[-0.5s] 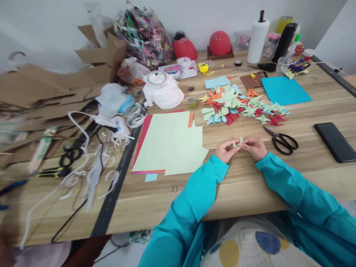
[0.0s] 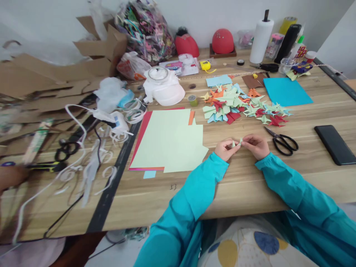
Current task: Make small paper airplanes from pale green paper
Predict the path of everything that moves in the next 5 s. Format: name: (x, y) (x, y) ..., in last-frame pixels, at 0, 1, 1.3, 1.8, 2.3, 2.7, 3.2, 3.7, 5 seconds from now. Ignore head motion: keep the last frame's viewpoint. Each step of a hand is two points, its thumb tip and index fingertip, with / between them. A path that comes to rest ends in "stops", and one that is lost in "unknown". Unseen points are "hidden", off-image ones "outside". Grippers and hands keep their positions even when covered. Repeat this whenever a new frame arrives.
right hand: (241, 145)/(243, 141) (243, 147)/(243, 147) (244, 140)/(246, 147) (243, 140)/(245, 151) (241, 147)/(242, 150) (240, 149)/(241, 149) (240, 150)/(241, 150) (240, 150)/(241, 149) (242, 145)/(243, 144)

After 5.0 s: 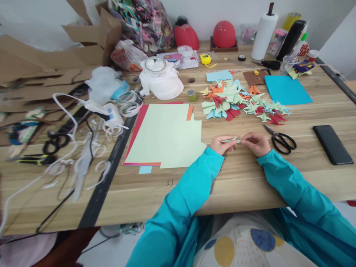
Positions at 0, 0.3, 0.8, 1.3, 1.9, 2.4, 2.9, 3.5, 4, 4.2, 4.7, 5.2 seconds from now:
left hand: (238, 142)/(237, 137) (239, 145)/(240, 141) (235, 146)/(241, 143) (236, 146)/(241, 143) (235, 145)/(240, 143) (236, 145)/(240, 143) (237, 145)/(242, 144) (238, 143)/(240, 140) (238, 142)/(237, 140) (239, 143)/(237, 140) (238, 142)/(238, 140) (237, 139)/(236, 138)
right hand: (241, 142)/(242, 141) (243, 140)/(243, 142) (242, 138)/(244, 141) (241, 139)/(244, 141) (241, 139)/(246, 137) (244, 137)/(245, 133) (241, 140)/(243, 134) (241, 141)/(241, 139) (239, 142)/(238, 141) (240, 142)/(239, 143) (240, 142)/(239, 143) (244, 136)/(244, 137)

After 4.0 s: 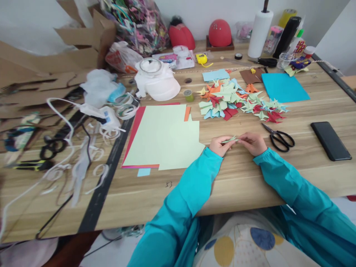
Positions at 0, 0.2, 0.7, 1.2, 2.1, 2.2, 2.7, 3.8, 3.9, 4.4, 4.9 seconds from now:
right hand: (237, 141)/(236, 140) (238, 142)/(237, 142) (238, 141)/(237, 142) (242, 135)/(242, 136) (245, 133)/(244, 133) (246, 130)/(247, 132) (235, 145)/(235, 146) (241, 146)/(237, 141) stops

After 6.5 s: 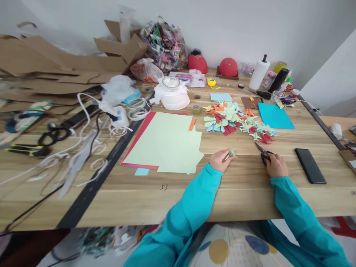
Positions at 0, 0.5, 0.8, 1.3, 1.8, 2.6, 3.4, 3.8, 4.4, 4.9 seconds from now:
black-handled scissors: (265, 154) (258, 164) (252, 179) (246, 184) stops
right hand: (268, 159)/(268, 154) (257, 173)/(255, 160) (255, 175)/(243, 171) (245, 178)/(236, 178) (245, 178)/(237, 176) (243, 178)/(236, 178) stops

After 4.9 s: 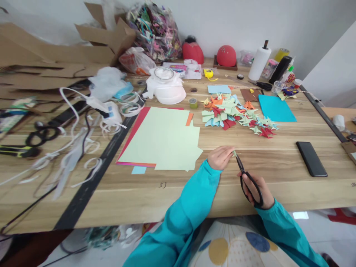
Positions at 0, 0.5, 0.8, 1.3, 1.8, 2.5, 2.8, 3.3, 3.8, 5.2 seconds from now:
black-handled scissors: (248, 181) (248, 181) (250, 181) (253, 184) (247, 188) (245, 184) (244, 183) (245, 181) (249, 183) (258, 189)
left hand: (233, 155)/(237, 149) (233, 154)/(236, 149) (235, 154)/(236, 147) (232, 152)/(234, 147) (233, 152)/(232, 146) (233, 153)/(232, 147) (233, 153)/(233, 148) (232, 154)/(235, 153) (236, 157)/(238, 155) (238, 169)/(237, 168)
right hand: (243, 175)/(236, 175) (244, 174)/(237, 175) (247, 172)/(240, 173) (254, 174)/(237, 176) (249, 179)/(233, 180) (244, 175)/(230, 174) (244, 174)/(231, 173) (243, 174)/(233, 172) (248, 175)/(236, 172) (250, 187)/(243, 188)

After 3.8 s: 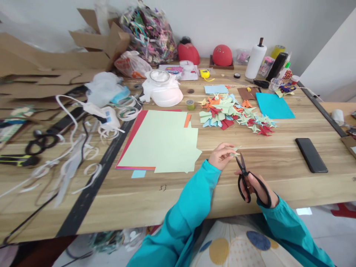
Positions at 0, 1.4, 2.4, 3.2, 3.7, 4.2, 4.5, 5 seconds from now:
black-handled scissors: (249, 182) (258, 187) (257, 187) (252, 187) stops
left hand: (235, 157)/(236, 154) (237, 168)/(236, 167) (237, 167)/(237, 165) stops
right hand: (247, 174)/(235, 171) (249, 186)/(243, 187) (248, 185)/(245, 190) (247, 191)/(239, 184) (247, 190)/(241, 186) (247, 188)/(243, 189) (247, 188)/(244, 190) (246, 187)/(245, 191)

